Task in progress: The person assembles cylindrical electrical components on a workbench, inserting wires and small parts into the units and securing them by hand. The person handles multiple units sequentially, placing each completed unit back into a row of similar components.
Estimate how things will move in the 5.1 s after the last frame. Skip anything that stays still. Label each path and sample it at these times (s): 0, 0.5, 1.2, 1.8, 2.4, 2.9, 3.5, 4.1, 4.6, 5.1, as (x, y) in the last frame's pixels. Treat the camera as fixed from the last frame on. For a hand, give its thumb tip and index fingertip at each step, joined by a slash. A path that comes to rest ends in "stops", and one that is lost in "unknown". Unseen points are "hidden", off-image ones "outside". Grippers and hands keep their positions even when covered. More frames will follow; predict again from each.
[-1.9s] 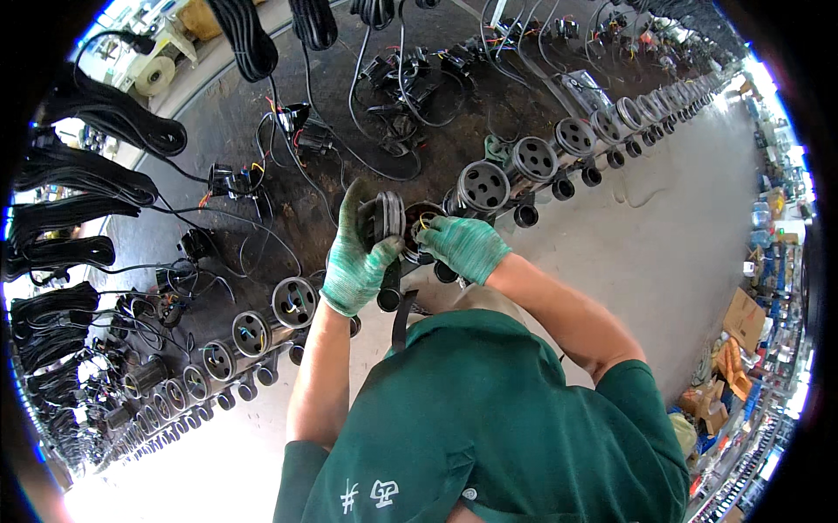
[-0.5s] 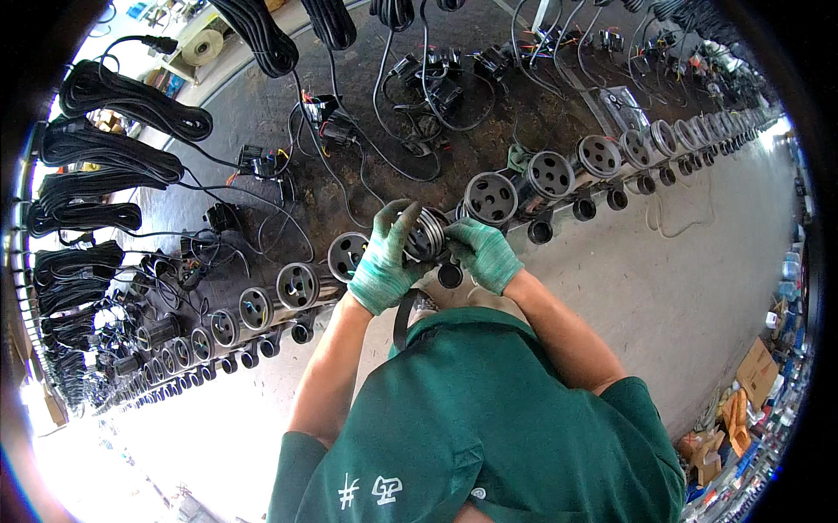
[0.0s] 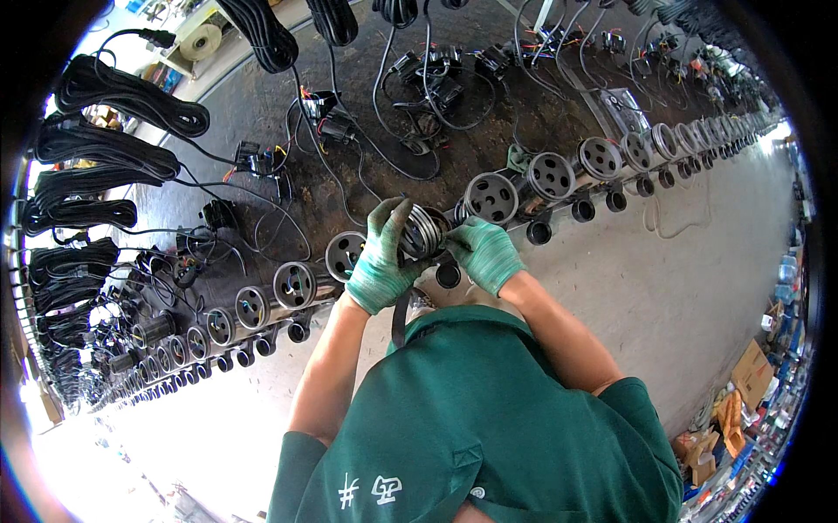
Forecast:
round grey metal end cap with holes: (420, 231) (417, 231) (418, 232) (423, 236) (423, 236) (413, 240) (412, 241) (431, 232) (441, 232) (438, 225)
left hand: (435, 262)/(408, 198) (431, 261)/(408, 198) (429, 265)/(418, 199) (431, 264)/(421, 202) (424, 266)/(414, 200) (432, 267)/(416, 191) (439, 260)/(420, 186) (444, 252)/(429, 197) (436, 255)/(423, 214) (490, 235)/(497, 165)
right hand: (449, 246)/(449, 237) (448, 251)/(446, 243) (444, 252)/(438, 237) (455, 247)/(447, 234) (441, 208)/(419, 205) (447, 216)/(440, 204) (453, 216)/(441, 205) (482, 183)/(469, 172) (531, 207)/(520, 191) (558, 231)/(549, 214)

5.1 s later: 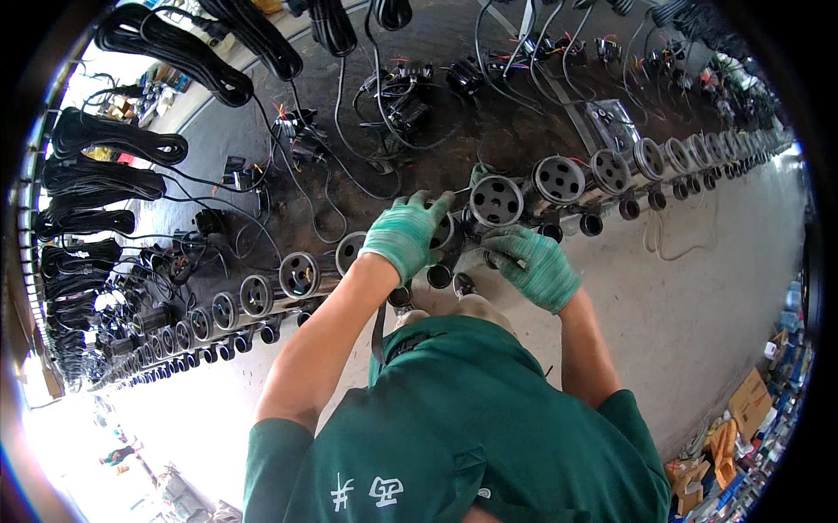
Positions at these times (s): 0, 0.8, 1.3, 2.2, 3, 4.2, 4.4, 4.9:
round grey metal end cap with holes: (436, 228) (367, 228) (371, 238) (403, 235) (418, 224) (421, 235) stops
round grey metal end cap with holes: (496, 201) (496, 201) (496, 201) (496, 201) (496, 201) (504, 202) (482, 180) (454, 202)
left hand: (434, 259)/(444, 189) (361, 232)/(346, 200) (360, 239)/(347, 211) (394, 236)/(375, 212) (436, 237)/(385, 185) (501, 241)/(496, 174) (492, 205)/(457, 155) (447, 207)/(411, 176)
right hand: (498, 260)/(489, 242) (429, 218)/(421, 211) (432, 217)/(425, 212) (422, 212)/(417, 205) (430, 206)/(414, 198) (560, 211)/(548, 192) (550, 228)/(538, 210) (488, 223)/(494, 212)

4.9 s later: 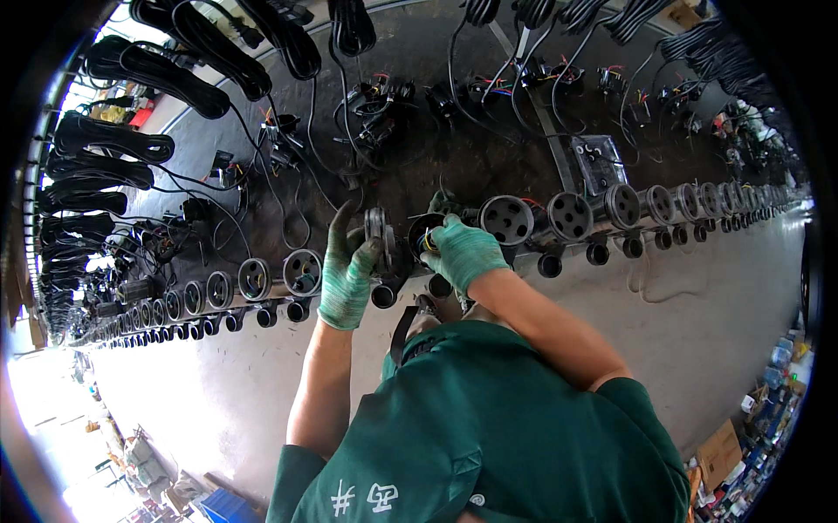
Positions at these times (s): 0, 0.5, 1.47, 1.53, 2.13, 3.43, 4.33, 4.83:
round grey metal end cap with holes: (377, 239) (404, 204) (420, 213) (422, 215) (435, 247) (436, 246) (426, 239) (425, 235)
left hand: (374, 242)/(355, 204) (414, 236)/(410, 160) (423, 240)/(428, 171) (425, 246)/(433, 175) (428, 277)/(460, 211) (427, 278)/(462, 208) (430, 274)/(441, 198) (433, 271)/(437, 192)
right hand: (432, 254)/(442, 243) (452, 245)/(451, 232) (417, 250)/(414, 239) (419, 252)/(414, 240) (418, 270)/(411, 260) (422, 266)/(417, 257) (444, 257)/(452, 242) (464, 260)/(461, 246)

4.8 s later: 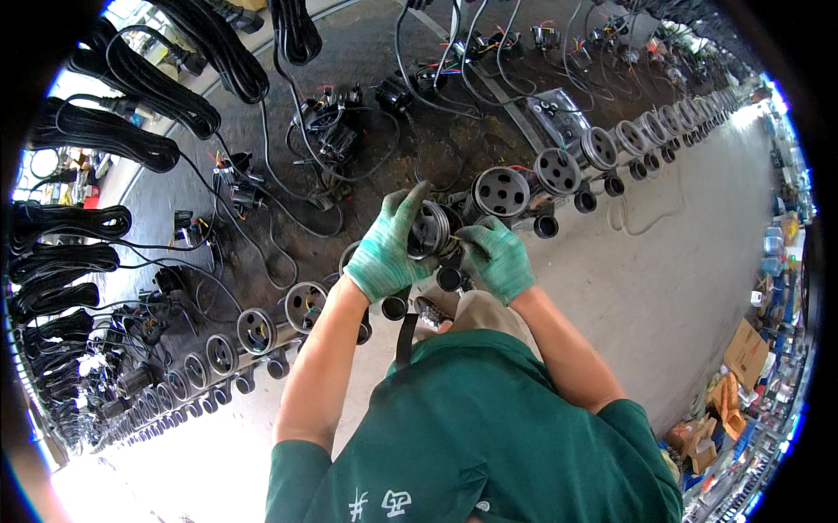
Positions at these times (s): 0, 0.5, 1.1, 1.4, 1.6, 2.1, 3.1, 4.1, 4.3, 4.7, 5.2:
round grey metal end cap with holes: (427, 229) (436, 233) (448, 232) (453, 235) (451, 234) (428, 230) stops
round grey metal end cap with holes: (501, 192) (501, 192) (501, 192) (501, 192) (501, 192) (504, 193) (468, 198) (485, 187) (502, 181) (509, 186) (508, 185)
left hand: (442, 264)/(424, 183) (442, 264)/(445, 187) (441, 256)/(456, 198) (435, 253)/(455, 210) (437, 261)/(451, 205) (499, 219)/(487, 158) (462, 215)/(418, 183) (482, 209)/(419, 172) (513, 209)/(433, 162) (508, 218)/(467, 149) (511, 215)/(479, 165)
right hand: (467, 245)/(461, 231) (460, 248)/(457, 227) (484, 249)/(483, 227) (496, 261)/(491, 240) (512, 248)/(507, 229) (563, 208)/(554, 191) (506, 187)/(499, 189) (477, 183)/(469, 178) (475, 182)/(470, 180) (488, 172)/(455, 162) (537, 131)/(514, 111)

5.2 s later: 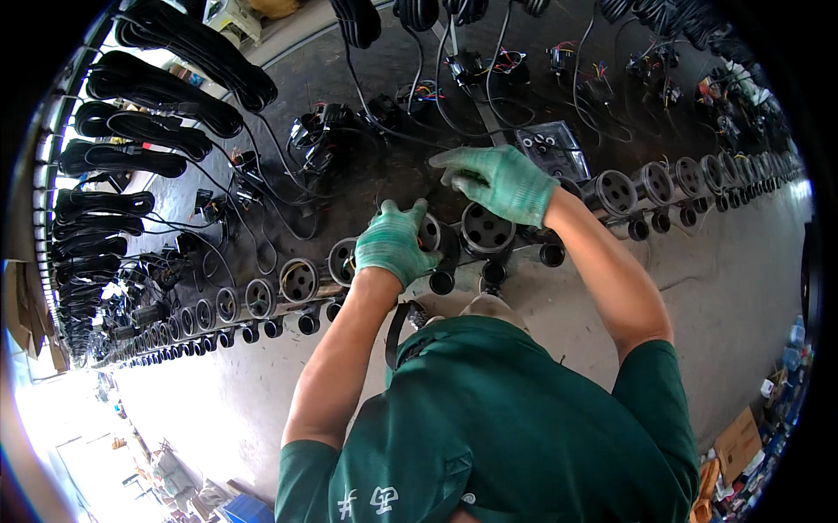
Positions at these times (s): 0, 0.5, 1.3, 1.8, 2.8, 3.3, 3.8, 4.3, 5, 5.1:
round grey metal end cap with holes: (487, 226) (487, 226) (471, 208) (454, 207) (479, 217) (484, 217) (488, 218) (496, 223) stops
left hand: (436, 260)/(419, 204) (427, 264)/(417, 211) (480, 231)/(455, 189) (444, 194)/(441, 174) (491, 240)/(455, 182) (503, 248)/(464, 177) (499, 249)/(484, 174) (507, 252)/(490, 179) (464, 224)/(470, 202) (464, 228)/(473, 203)
right hand: (460, 181)/(436, 158) (548, 209)/(536, 182) (537, 259)/(532, 233) (492, 224)/(495, 211) (492, 223)/(488, 216) (499, 218)/(489, 210) (501, 221)/(492, 211) (519, 227)/(517, 206) (519, 236)/(515, 221) (518, 234)/(516, 214)

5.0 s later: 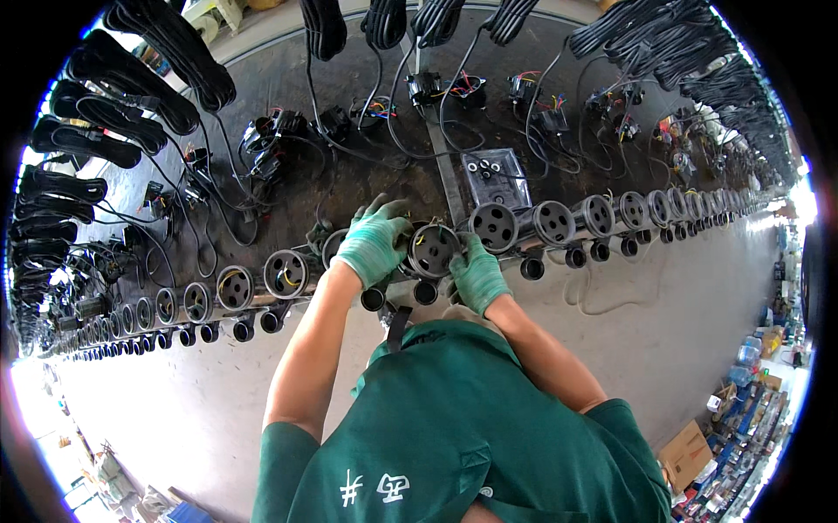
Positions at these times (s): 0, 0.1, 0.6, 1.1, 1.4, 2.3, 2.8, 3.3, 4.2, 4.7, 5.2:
round grey metal end cap with holes: (435, 250) (439, 248) (449, 243) (453, 241) (448, 242) (449, 244) (455, 242) (461, 240) (481, 238) (553, 224) (553, 224)
round grey metal end cap with holes: (492, 228) (492, 228) (492, 228) (492, 228) (492, 228) (492, 228) (492, 228) (492, 228) (492, 228) (492, 227) (459, 195)
left hand: (399, 243)/(408, 222) (399, 246)/(411, 223) (410, 247)/(423, 226) (401, 248)/(411, 232) (398, 244)/(412, 227) (413, 243)/(411, 216) (417, 241)/(412, 225) (415, 231)/(411, 218) (420, 282)/(431, 219) (488, 250)/(495, 189) (464, 210)/(427, 162)
right hand: (453, 258)/(451, 243) (452, 256)/(452, 236) (449, 259)/(450, 232) (448, 258)/(448, 231) (446, 257)/(444, 229) (441, 252)/(446, 226) (441, 251)/(444, 227) (440, 249)/(440, 226) (477, 270)/(472, 253) (518, 266)/(512, 254) (493, 246)/(494, 229)

